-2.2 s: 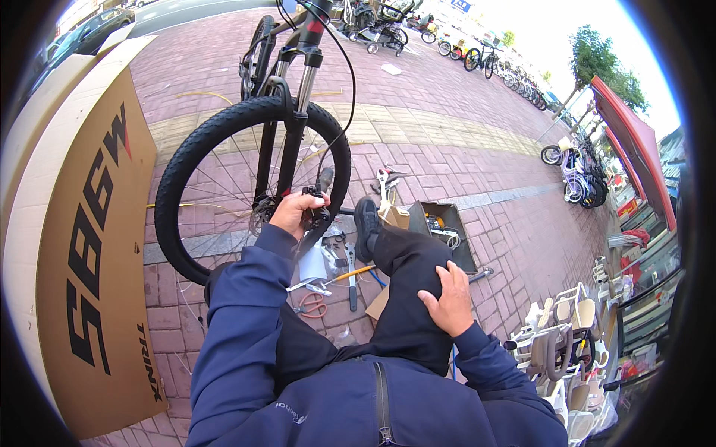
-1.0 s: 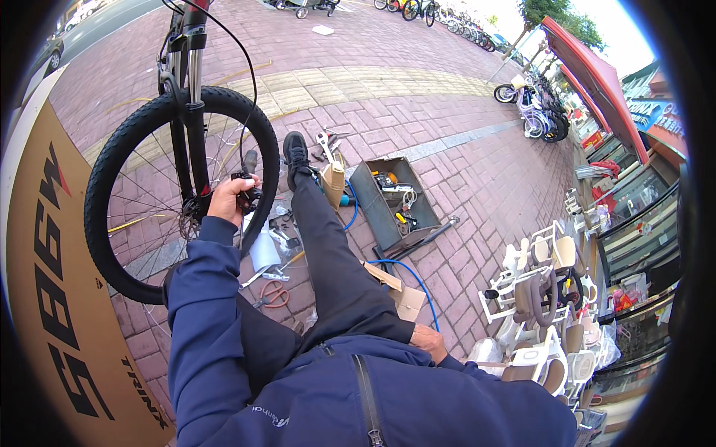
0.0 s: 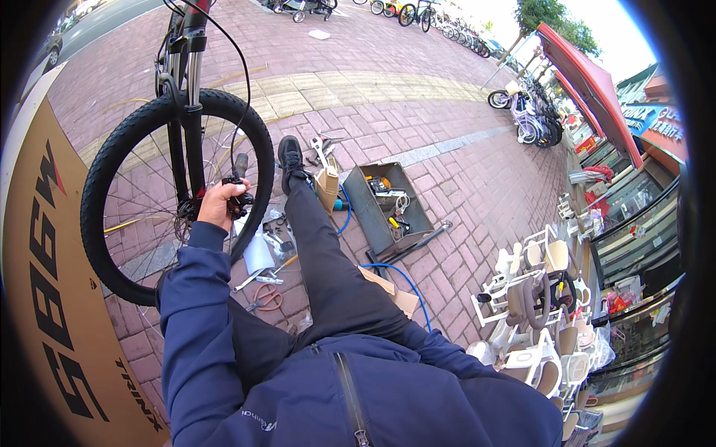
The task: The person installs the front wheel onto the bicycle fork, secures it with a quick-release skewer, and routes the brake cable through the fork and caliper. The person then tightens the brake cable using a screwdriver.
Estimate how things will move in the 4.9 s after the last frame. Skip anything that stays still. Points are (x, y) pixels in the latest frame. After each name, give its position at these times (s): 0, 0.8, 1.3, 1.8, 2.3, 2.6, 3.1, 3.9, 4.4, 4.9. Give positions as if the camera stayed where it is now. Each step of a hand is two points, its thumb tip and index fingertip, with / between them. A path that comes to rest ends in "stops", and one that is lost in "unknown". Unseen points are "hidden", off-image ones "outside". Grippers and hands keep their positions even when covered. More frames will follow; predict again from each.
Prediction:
black disc brake caliper with cable: (236, 196) (230, 205) (235, 217) (206, 214) (234, 189) (232, 201) (236, 195) (235, 197) (232, 195) (230, 195)
screwdriver with dark worn handle: (241, 170) (233, 177) (255, 189) (263, 165) (266, 197) (261, 205) (243, 222) (259, 253) (311, 179) (288, 225)
small red plastic brake pad spacer: hidden hidden hidden hidden (239, 197) (236, 211) (234, 198) (236, 242) hidden hidden
left hand: (238, 188)/(244, 183) (230, 196)/(238, 191) (232, 212)/(247, 203) (197, 211)/(208, 197) (211, 193)/(222, 181) (211, 185)/(236, 188) (215, 179)/(238, 188) (221, 172)/(235, 179) (213, 171)/(235, 181) (212, 171)/(235, 180)
right hand: (364, 317)/(368, 314) (413, 299)/(414, 292) (266, 183)/(264, 192) (246, 181)/(252, 179) (246, 216)/(251, 204) (246, 224)/(247, 217) (249, 213)/(240, 199) (252, 250)/(247, 237) (339, 162)/(311, 152) (287, 251)/(300, 211)

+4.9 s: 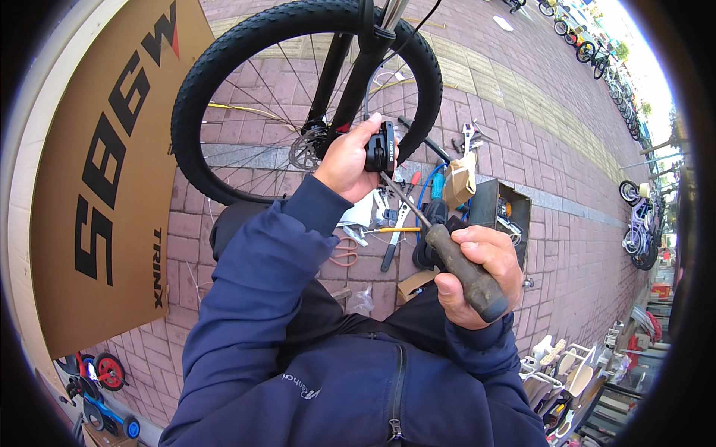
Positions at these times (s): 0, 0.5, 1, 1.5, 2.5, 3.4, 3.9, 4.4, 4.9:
screwdriver with dark worn handle: (447, 250) (437, 251) (425, 247) (413, 248) (411, 249) (408, 246) (411, 249) stops
right hand: (429, 278)/(470, 246) (419, 271)/(450, 248) (404, 283)/(437, 240) (412, 283)/(421, 246) (409, 282)/(422, 244) (406, 281)/(411, 249) (407, 281)/(422, 242) (409, 281)/(409, 245) (411, 288)/(421, 250)

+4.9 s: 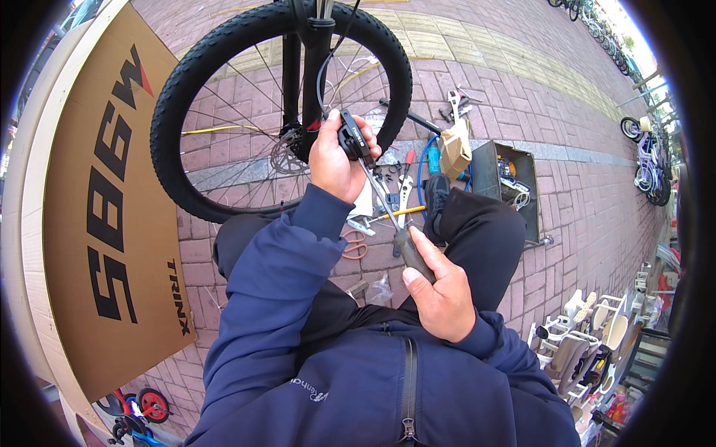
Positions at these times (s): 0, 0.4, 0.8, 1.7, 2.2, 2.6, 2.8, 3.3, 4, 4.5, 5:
black disc brake caliper with cable: (354, 139) (358, 137) (364, 141) (366, 150) (363, 150) (364, 151) (365, 151) (358, 144) (363, 149) (358, 142) (360, 140)
left hand: (331, 111)/(359, 122) (334, 113)/(362, 123) (337, 115)/(365, 126) (341, 124)/(366, 134) (338, 124)/(364, 135) (337, 124)/(366, 133) (335, 123)/(366, 131) (330, 120)/(361, 128) (336, 125)/(365, 134) (331, 119)/(361, 125) (333, 117)/(364, 124)
right hand: (410, 273)/(415, 232) (408, 270)/(414, 229) (407, 263)/(410, 227) (402, 258)/(405, 225) (399, 260)/(404, 225) (405, 261)/(413, 221) (405, 263)/(413, 224) (404, 267)/(412, 227) (398, 259)/(402, 224) (407, 259)/(414, 222) (404, 257)/(412, 219)

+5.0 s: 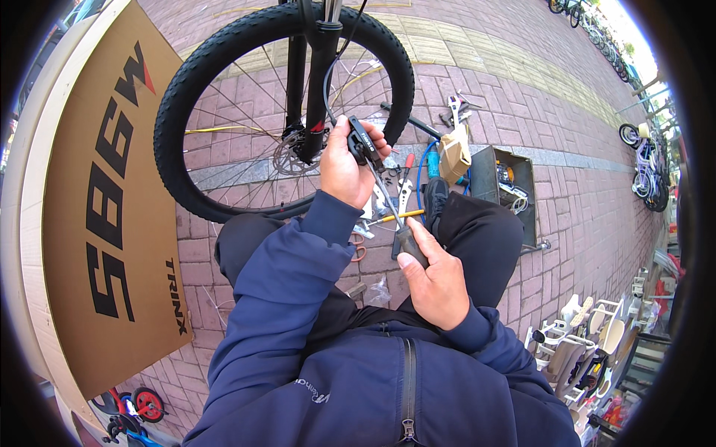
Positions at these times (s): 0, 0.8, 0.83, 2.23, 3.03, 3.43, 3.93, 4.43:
black disc brake caliper with cable: (362, 143) (357, 142) (357, 143) (366, 151) (361, 147) (357, 157) (337, 148) (364, 191)
screwdriver with dark worn handle: (404, 234) (403, 239) (402, 240) (404, 236) (402, 233) (394, 244) (374, 275) hidden
left hand: (336, 119)/(367, 127) (334, 120)/(361, 129) (333, 120)/(361, 128) (339, 123)/(366, 132) (334, 123)/(363, 131) (332, 132)/(360, 143) (329, 118)/(342, 131) (381, 169)/(396, 170)
right hand: (404, 258)/(413, 221) (402, 263)/(411, 225) (403, 265)/(411, 227) (403, 262)/(407, 231) (402, 258)/(409, 222) (394, 266)/(394, 237) (376, 278)/(379, 260) (390, 109)/(371, 96)

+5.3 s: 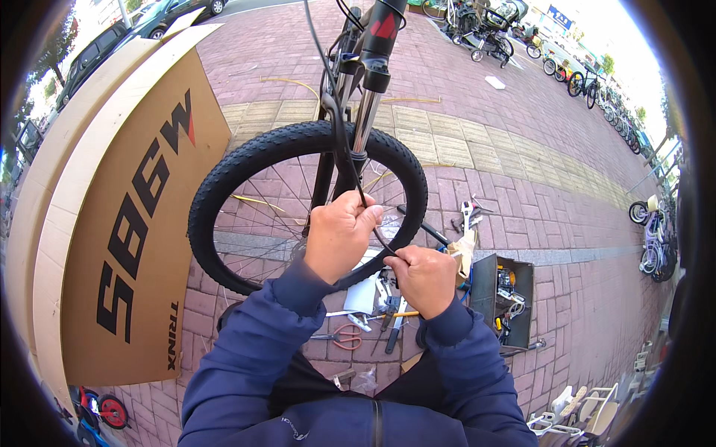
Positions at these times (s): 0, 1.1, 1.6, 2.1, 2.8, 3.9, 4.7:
black disc brake caliper with cable: hidden (378, 294) (388, 267) hidden hidden hidden (376, 255)
bicycle front wheel and fork: (308, 209) (316, 213) (318, 211) (322, 212) (319, 207) (305, 204) (307, 213)
left hand: (376, 210)/(372, 208) (326, 150)/(334, 148) (367, 99)/(372, 102) (380, 91)/(382, 104) (327, 166)/(316, 162) (357, 166)/(367, 160) (370, 243)/(361, 229)
right hand: (389, 260)/(397, 259) (368, 254)/(368, 261) (383, 246)/(389, 254) (399, 228)/(393, 226) (384, 201)/(380, 191) (368, 199)/(377, 202) (359, 200)/(361, 214)

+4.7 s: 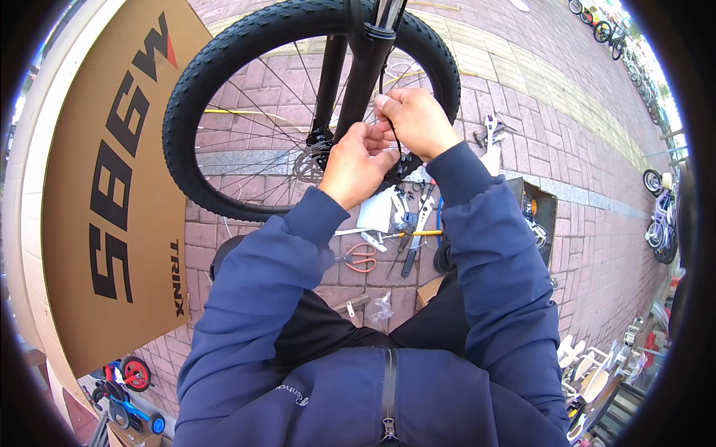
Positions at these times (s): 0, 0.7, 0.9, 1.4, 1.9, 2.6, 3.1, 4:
black disc brake caliper with cable: (401, 168) (404, 171) (405, 173) (409, 183) (395, 192) (391, 198) (391, 206) (387, 185)
left hand: (393, 153)/(381, 135) (404, 147)/(399, 148) (408, 147)/(403, 149) (387, 170)/(389, 165) (385, 214)/(380, 197) (387, 215)/(382, 195) (387, 215)/(394, 207) (392, 206)/(376, 200)
right hand: (378, 100)/(381, 117) (435, 180)/(430, 153) (422, 189)/(420, 154) (417, 189)/(407, 171) (408, 191)/(390, 175) (401, 197)/(392, 192) (392, 183)/(383, 175) (379, 189)/(401, 177)

